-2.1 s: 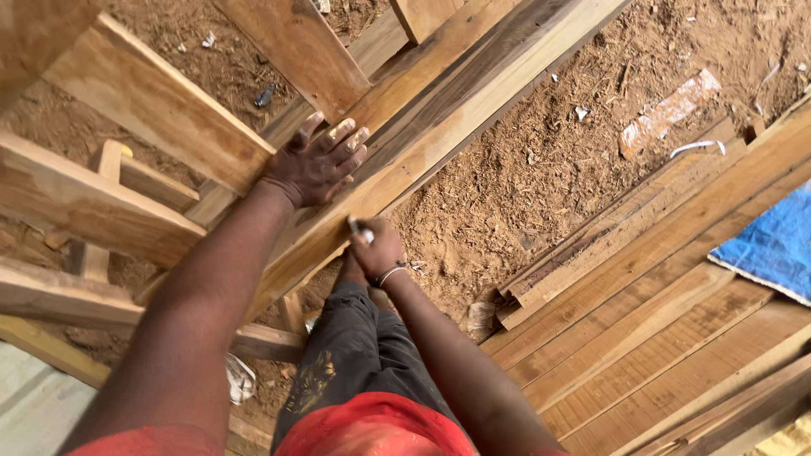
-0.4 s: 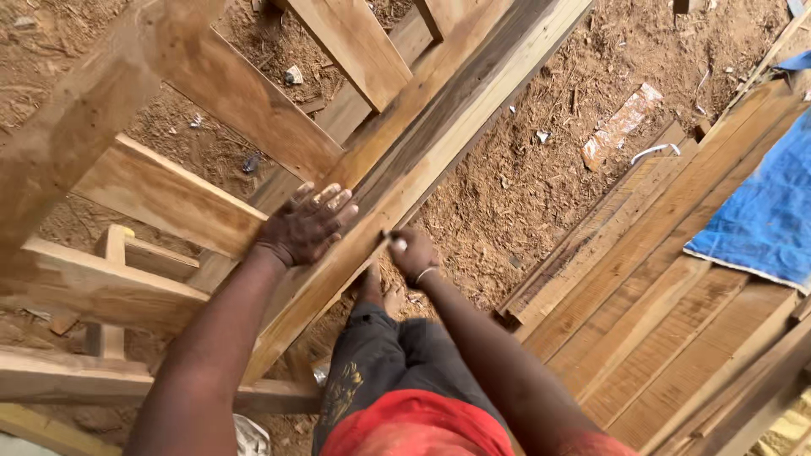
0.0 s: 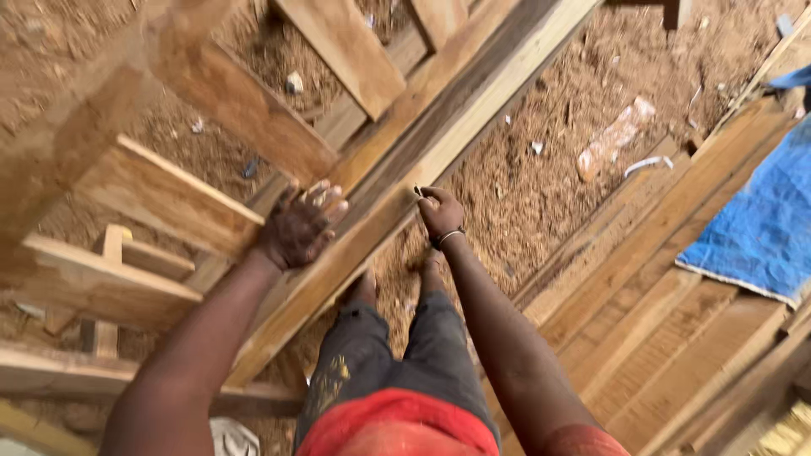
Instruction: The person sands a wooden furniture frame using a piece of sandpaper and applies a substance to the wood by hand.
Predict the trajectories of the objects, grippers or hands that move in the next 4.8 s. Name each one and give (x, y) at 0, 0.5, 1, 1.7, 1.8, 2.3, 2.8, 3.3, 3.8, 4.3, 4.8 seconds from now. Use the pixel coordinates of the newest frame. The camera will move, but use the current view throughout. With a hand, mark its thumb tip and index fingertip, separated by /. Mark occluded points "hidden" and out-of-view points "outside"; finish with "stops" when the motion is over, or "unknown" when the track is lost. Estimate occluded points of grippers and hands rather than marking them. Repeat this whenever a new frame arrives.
small folded piece of sandpaper: (421, 195) (430, 204) (431, 190) (445, 165) (442, 162) (421, 197) (424, 179) (435, 191) (411, 199) (430, 195) (399, 237)
left hand: (331, 230)/(346, 203) (343, 119)/(338, 131) (349, 108)/(336, 122) (351, 99)/(340, 106) (354, 102)/(342, 107) (355, 107)/(335, 113) (356, 103)/(338, 112) (356, 98)/(341, 104) (360, 109)/(343, 115) (361, 112)/(346, 115) (357, 109)/(339, 117)
right hand: (418, 196)/(419, 189) (428, 208)/(428, 191) (432, 206)/(429, 184) (440, 170)/(443, 170) (438, 165)/(441, 155) (416, 215)/(416, 201) (422, 186)/(426, 173) (432, 195)/(434, 191) (415, 222)/(410, 199) (424, 211)/(430, 190) (403, 239)/(400, 231)

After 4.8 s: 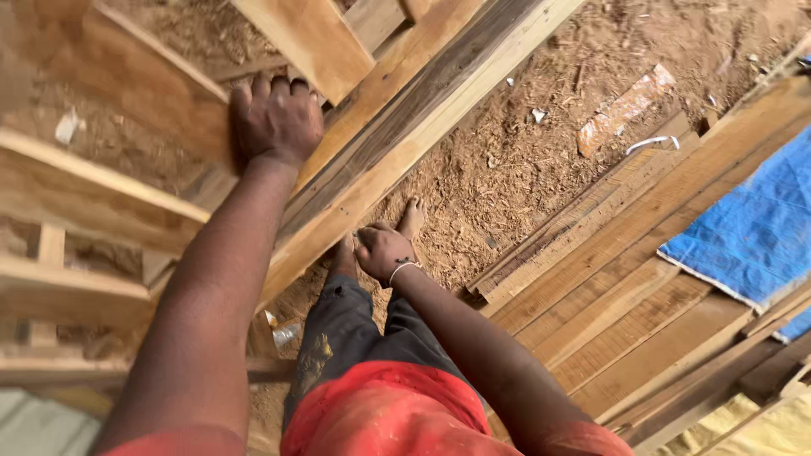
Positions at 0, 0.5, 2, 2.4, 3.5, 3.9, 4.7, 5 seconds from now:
small folded piece of sandpaper: (361, 237) hidden (423, 165) (419, 177) (428, 130) (444, 113) (451, 114) (413, 154)
right hand: (364, 240)/(363, 229) (371, 236)/(367, 219) (424, 183)/(425, 154) (419, 192)/(413, 171) (440, 154)/(426, 129) (460, 137)/(446, 117) (446, 118)/(446, 110) (412, 159)/(411, 148)

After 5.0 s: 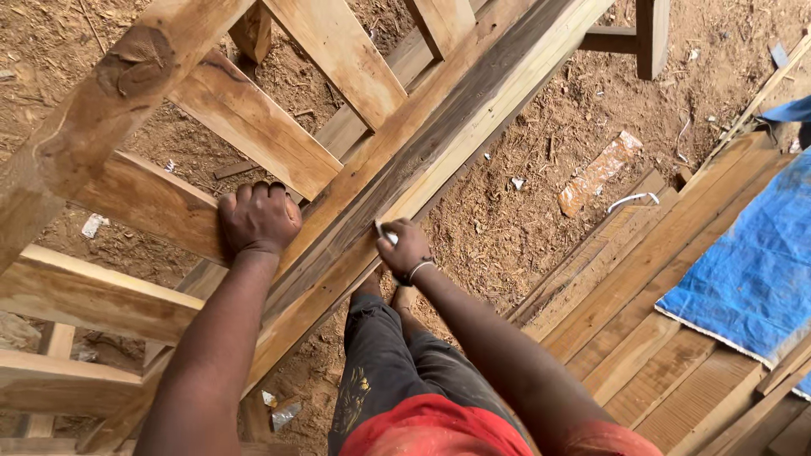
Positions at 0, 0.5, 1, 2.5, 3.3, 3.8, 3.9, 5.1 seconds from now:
small folded piece of sandpaper: (385, 233) (433, 167) (406, 239) (394, 244) (416, 198) (409, 209) (401, 223) (442, 194)
left hand: (286, 196)/(273, 201) (289, 199)/(274, 205) (288, 200)/(275, 206) (286, 191)/(272, 198) (287, 195)/(271, 199) (287, 194)/(274, 202) (288, 198)/(276, 204) (377, 176)/(360, 171)
right hand: (383, 238)/(383, 228) (435, 175)/(431, 170) (406, 247)/(401, 227) (395, 252)/(392, 234) (433, 217)/(412, 200) (407, 215)/(409, 207) (403, 230)/(403, 217) (425, 205)/(443, 189)

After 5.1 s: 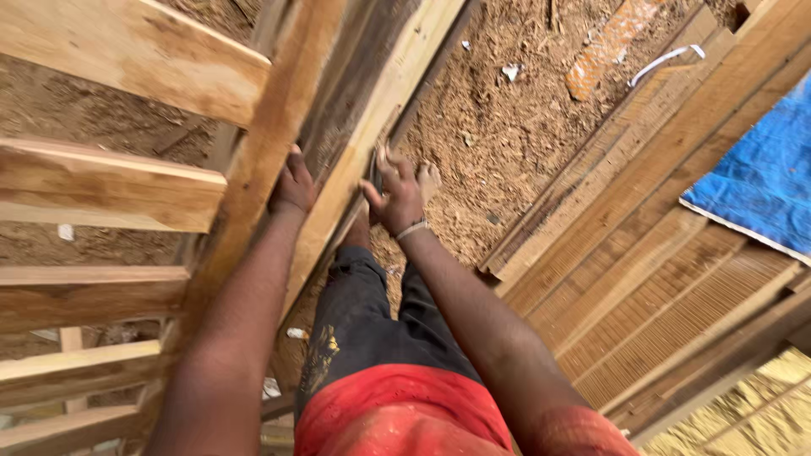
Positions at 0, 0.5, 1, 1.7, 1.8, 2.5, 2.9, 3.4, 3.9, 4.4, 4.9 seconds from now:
small folded piece of sandpaper: (379, 165) (404, 112) (378, 187) (386, 151) (376, 162) (356, 221) (373, 156) (347, 225) (393, 139) (405, 104) (375, 156)
left hand: (299, 150)/(284, 142) (293, 151)/(277, 139) (285, 182)/(267, 175) (282, 180)/(260, 172) (282, 178)/(258, 170) (287, 178)/(276, 174) (288, 177)/(270, 166) (289, 178)/(281, 171) (280, 180)/(265, 170) (286, 178)/(275, 172) (285, 176)/(275, 168)
right hand: (361, 183)/(378, 158) (402, 125)/(410, 104) (374, 199)/(373, 170) (381, 165)/(389, 146) (371, 172)/(376, 150) (346, 237)/(352, 214) (368, 167)/(374, 147) (352, 243)/(355, 237) (384, 151)/(388, 130) (407, 116)/(412, 94) (382, 171)/(379, 154)

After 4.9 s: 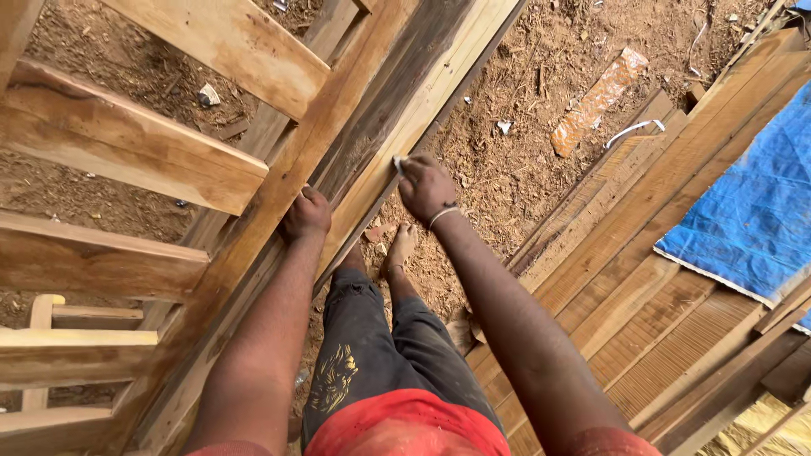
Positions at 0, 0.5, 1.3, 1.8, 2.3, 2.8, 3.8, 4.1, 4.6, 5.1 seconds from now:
small folded piece of sandpaper: (400, 166) (397, 187) (402, 133) (418, 125) (458, 90) (432, 101) (402, 179) (451, 68) (464, 65) (435, 97)
right hand: (406, 179)/(403, 166) (396, 205)/(383, 183) (414, 158)/(396, 139) (430, 146)/(419, 122) (455, 103)/(453, 91) (427, 103)/(430, 91) (408, 196)/(403, 183) (454, 101)/(452, 75) (465, 82)/(465, 77) (437, 113)/(433, 100)

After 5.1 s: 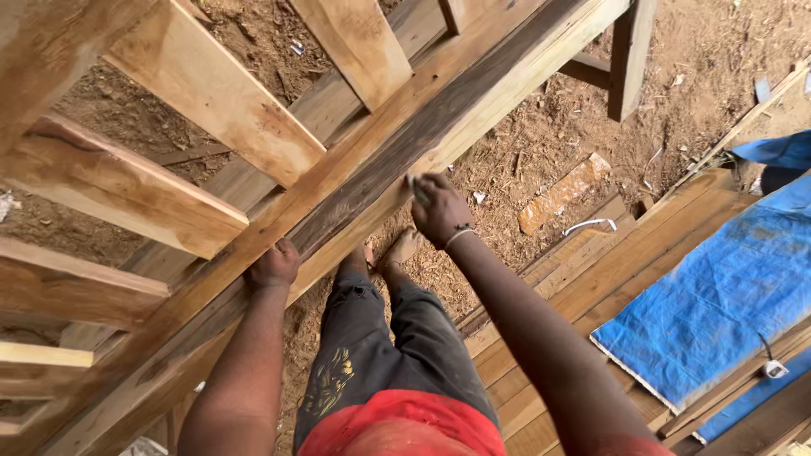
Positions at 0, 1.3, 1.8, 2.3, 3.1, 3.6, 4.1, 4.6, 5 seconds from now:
small folded piece of sandpaper: (416, 185) (444, 156) (478, 135) (447, 185) (442, 177) (447, 163) (466, 170) (458, 167) (452, 176)
right hand: (414, 200)/(413, 185) (440, 162)/(439, 153) (478, 143)/(475, 132) (440, 187)/(441, 175) (437, 199)/(436, 178) (445, 175)/(447, 157) (458, 173)/(462, 163) (449, 184)/(454, 165) (451, 199)/(449, 181)

